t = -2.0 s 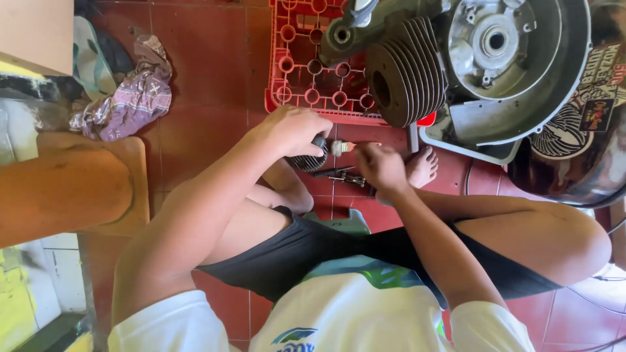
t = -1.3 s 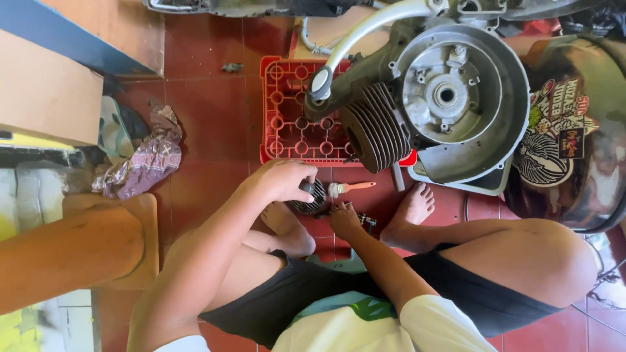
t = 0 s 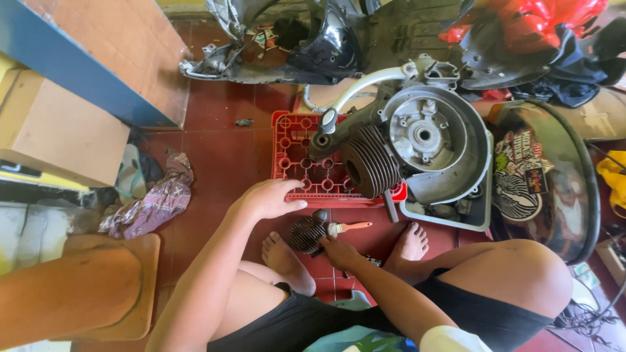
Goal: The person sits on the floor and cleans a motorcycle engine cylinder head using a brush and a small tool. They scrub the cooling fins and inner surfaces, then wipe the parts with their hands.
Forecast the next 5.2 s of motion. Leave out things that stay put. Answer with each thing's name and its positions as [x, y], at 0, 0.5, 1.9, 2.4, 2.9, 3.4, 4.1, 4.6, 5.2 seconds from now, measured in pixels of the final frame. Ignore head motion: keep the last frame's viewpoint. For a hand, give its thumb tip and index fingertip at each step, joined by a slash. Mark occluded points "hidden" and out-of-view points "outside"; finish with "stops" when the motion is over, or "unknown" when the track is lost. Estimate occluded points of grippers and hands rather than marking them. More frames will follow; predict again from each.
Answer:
black-handled screwdriver: hidden [395, 209] [432, 105] [426, 104] [421, 96] [420, 108] [417, 97] [423, 108] [417, 105]
left hand: [303, 202]/[301, 188] [306, 159]/[296, 129] [361, 111]/[357, 112] [362, 113]/[350, 128] [360, 111]/[339, 137] [358, 114]/[335, 140] [355, 117]/[345, 129] [354, 114]/[339, 139] [355, 114]/[332, 141]
right hand: [328, 252]/[321, 246] [396, 219]/[388, 209] [437, 108]/[435, 112] [435, 103]/[428, 122] [418, 98]/[423, 101] [423, 93]/[406, 95] [414, 95]/[421, 89] [422, 97]/[417, 90] [422, 92]/[411, 116]

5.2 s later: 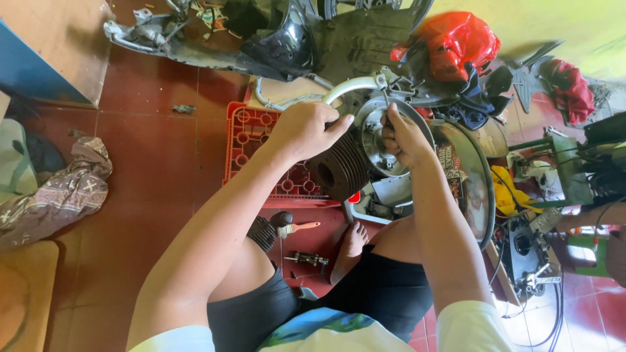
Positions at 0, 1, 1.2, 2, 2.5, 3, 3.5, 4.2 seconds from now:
left hand: [351, 115]/[323, 139] [348, 118]/[325, 142] [350, 125]/[325, 142] [349, 124]/[325, 147] [345, 123]/[332, 144] [348, 129]/[335, 144] [352, 129]/[325, 148] [355, 130]/[325, 147]
right hand: [395, 101]/[382, 122] [394, 100]/[378, 115] [388, 88]/[375, 98] [381, 116]/[391, 125] [385, 113]/[391, 122] [392, 119]/[399, 127] [383, 110]/[391, 113] [383, 108]/[384, 117]

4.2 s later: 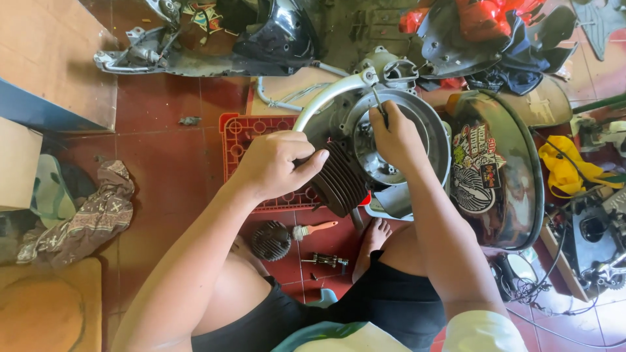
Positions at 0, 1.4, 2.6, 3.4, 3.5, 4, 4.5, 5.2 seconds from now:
black-handled screwdriver: [381, 111] [376, 97] [378, 101] [385, 110] [383, 110] [382, 101] stops
right hand: [371, 110]/[377, 118] [377, 91]/[378, 119] [380, 95]/[391, 126] [381, 112]/[384, 102] [380, 113]/[381, 103] [382, 106]/[386, 106] [385, 98]/[390, 125] [374, 93]/[383, 124]

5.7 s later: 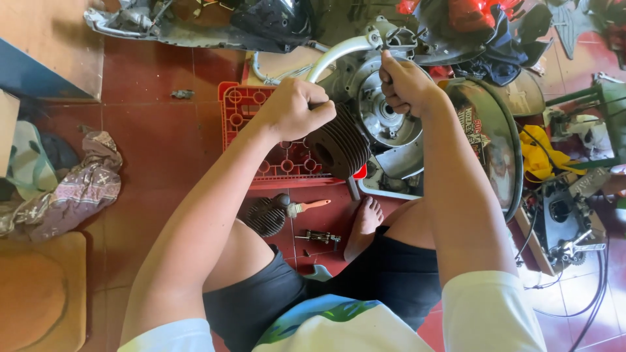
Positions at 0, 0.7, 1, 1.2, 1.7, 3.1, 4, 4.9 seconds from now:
black-handled screwdriver: [385, 55] [396, 77] [409, 89] [414, 96] [458, 84] [447, 88] [452, 80] [455, 102]
left hand: [329, 105]/[300, 117] [330, 101]/[314, 117] [310, 115]/[305, 70] [302, 148]/[294, 130] [309, 154]/[300, 151] [301, 129]/[287, 115] [295, 126]/[286, 103] [296, 132]/[288, 110]
right hand: [384, 49]/[389, 78] [388, 73]/[394, 71] [396, 93]/[400, 86] [401, 95]/[401, 88] [437, 82]/[446, 81] [434, 82]/[439, 92] [442, 85]/[444, 63] [447, 99]/[449, 88]

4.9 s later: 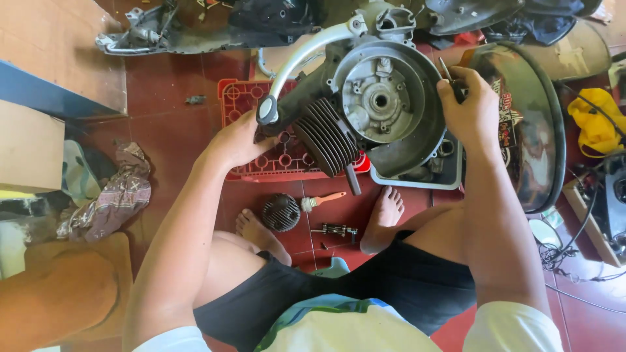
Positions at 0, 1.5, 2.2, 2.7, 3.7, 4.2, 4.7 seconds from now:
black-handled screwdriver: [455, 87] [452, 41] [467, 68] [430, 86] [344, 173] [339, 183] [338, 192]
left hand: [278, 139]/[271, 117] [279, 115]/[287, 109] [277, 117]/[287, 107] [326, 136]/[328, 106] [332, 178]/[315, 183] [323, 185]/[295, 194] [328, 196]/[305, 200]
right hand: [445, 85]/[449, 71] [444, 45]/[456, 33] [449, 69]/[467, 62] [428, 82]/[435, 79] [351, 171]/[340, 168] [357, 189]/[344, 178] [350, 189]/[351, 194]

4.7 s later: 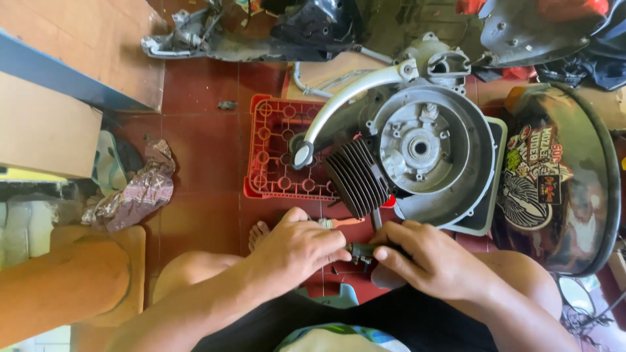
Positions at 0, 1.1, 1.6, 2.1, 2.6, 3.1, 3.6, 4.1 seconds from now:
black-handled screwdriver: [362, 251] [360, 235] [348, 222] [363, 213] [356, 231] [371, 222] [353, 223] [346, 216]
left hand: [350, 253]/[325, 254] [349, 245]/[328, 243] [336, 227]/[328, 222] [355, 241]/[355, 230] [339, 247]/[338, 234] [348, 222]/[357, 220] [324, 218]/[333, 216] [301, 205]/[314, 198]
right hand: [376, 253]/[375, 253] [380, 243]/[370, 227] [372, 234]/[363, 222] [374, 211]/[356, 201] [375, 238]/[364, 215] [392, 234]/[380, 208] [376, 229]/[359, 224] [356, 230]/[365, 202]

